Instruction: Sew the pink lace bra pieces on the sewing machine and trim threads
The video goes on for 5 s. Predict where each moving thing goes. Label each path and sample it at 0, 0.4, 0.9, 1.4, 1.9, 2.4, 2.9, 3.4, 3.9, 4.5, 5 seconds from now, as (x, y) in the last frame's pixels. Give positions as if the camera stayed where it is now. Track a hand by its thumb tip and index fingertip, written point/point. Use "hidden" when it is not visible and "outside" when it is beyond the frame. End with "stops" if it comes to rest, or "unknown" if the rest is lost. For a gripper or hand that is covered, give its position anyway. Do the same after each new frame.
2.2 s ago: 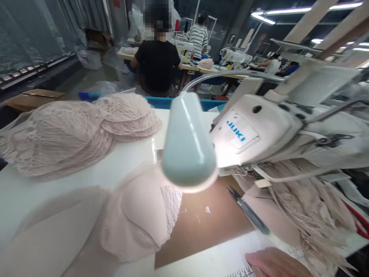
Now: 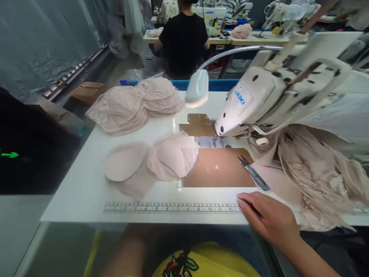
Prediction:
pink lace bra cup: (173, 156) (169, 157) (172, 175) (208, 209) (265, 259) (230, 223) (234, 220) (241, 227) (188, 150) (199, 160) (200, 152)
pink bra pad with mesh: (130, 166) (130, 166) (130, 166) (130, 166) (126, 164) (118, 167) (123, 167) stops
right hand: (243, 202)/(239, 198) (184, 174)/(179, 172) (178, 184)/(193, 190) (216, 212)/(216, 204) (267, 235)/(270, 237) (232, 205)/(238, 208) (234, 193)/(235, 198) (245, 186)/(241, 189) (255, 157)/(249, 163) (236, 166)/(224, 166) (234, 155)/(218, 151)

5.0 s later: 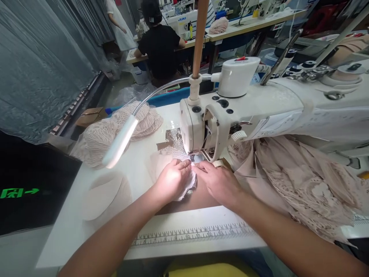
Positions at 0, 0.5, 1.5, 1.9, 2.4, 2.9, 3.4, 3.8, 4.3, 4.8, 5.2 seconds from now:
pink lace bra cup: (175, 174) (176, 172) (180, 211) (188, 207) (185, 201) (179, 190) (171, 188) (169, 190) (170, 191) (172, 190) (172, 187)
left hand: (192, 171)/(197, 173) (191, 169)/(193, 168) (176, 202)/(192, 200) (195, 190)/(201, 183) (190, 179)/(193, 166) (182, 178)/(192, 171) (184, 186)/(183, 191) (184, 187)/(183, 191) (183, 187)/(181, 191) (181, 184)/(179, 189) (192, 198)/(194, 194)
right hand: (208, 172)/(194, 168) (208, 173)/(193, 166) (210, 172)/(200, 174) (207, 177)/(196, 173) (207, 172)/(195, 169) (207, 172)/(196, 170) (211, 182)/(202, 182) (195, 191)/(199, 193) outside (211, 202)/(198, 194) (210, 203)/(199, 195)

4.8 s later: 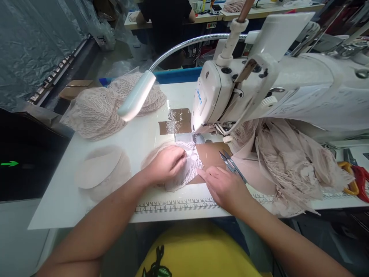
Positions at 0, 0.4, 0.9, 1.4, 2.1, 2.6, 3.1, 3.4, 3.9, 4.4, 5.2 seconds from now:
pink lace bra cup: (174, 165) (174, 163) (173, 163) (173, 161) (174, 164) (173, 164) (174, 164) (175, 164) (172, 154) (166, 143) (165, 136)
left hand: (185, 159)/(182, 164) (194, 172)/(195, 170) (195, 173)/(198, 169) (195, 173)/(198, 169) (190, 162)/(197, 153) (187, 162)/(196, 154) (189, 160)/(196, 151) (186, 162)/(195, 150) (182, 151)/(193, 140) (187, 151)/(194, 146) (182, 146)/(192, 137)
right hand: (210, 178)/(198, 171) (209, 178)/(199, 172) (211, 179)/(200, 173) (215, 172)/(201, 166) (214, 171)/(202, 167) (214, 171)/(203, 168) (212, 169)/(202, 166) (213, 169)/(203, 167) (209, 161)/(201, 160) (206, 154)/(197, 151) (206, 152)/(195, 146)

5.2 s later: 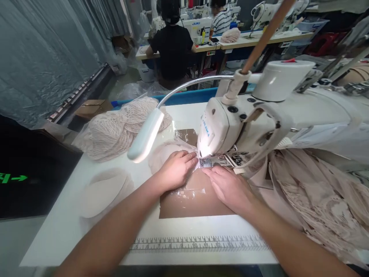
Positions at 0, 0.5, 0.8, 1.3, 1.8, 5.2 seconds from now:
pink lace bra cup: (171, 158) (172, 159) (170, 159) (171, 208) (165, 208) (166, 194)
left hand: (188, 169)/(199, 159) (187, 165)/(195, 151) (186, 167)/(194, 152) (180, 194)/(189, 175) (175, 173)/(179, 165) unknown
right hand: (214, 177)/(203, 169) (214, 177)/(202, 170) (215, 177)/(202, 170) (214, 178)/(203, 172) (204, 196)/(194, 194) (202, 180)/(195, 179)

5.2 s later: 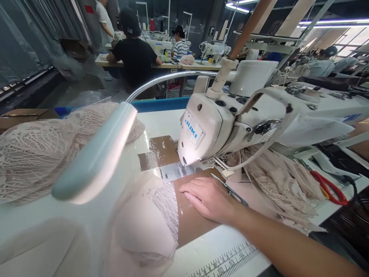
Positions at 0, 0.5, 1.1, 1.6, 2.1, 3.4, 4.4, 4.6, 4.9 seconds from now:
right hand: (188, 192)/(180, 193) (189, 194)/(181, 194) outside outside outside outside outside outside outside

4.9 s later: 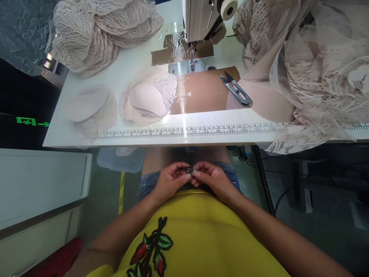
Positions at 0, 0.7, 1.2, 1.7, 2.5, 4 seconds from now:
metal bobbin case: (190, 170) (187, 168) (181, 164) (179, 165) (190, 172) (190, 176)
small thread bobbin: hidden (195, 172) (198, 181) (209, 169) (197, 169) (193, 177)
left hand: (192, 177)/(188, 167) (186, 172)/(186, 166) (179, 166)/(179, 160) (177, 167)/(179, 161) (187, 172)/(187, 167) (189, 178)/(189, 172)
right hand: (194, 172)/(195, 171) (193, 177)/(195, 172) (199, 182)/(196, 179) (209, 173)/(209, 166) (195, 173)/(197, 166) (194, 180)/(195, 175)

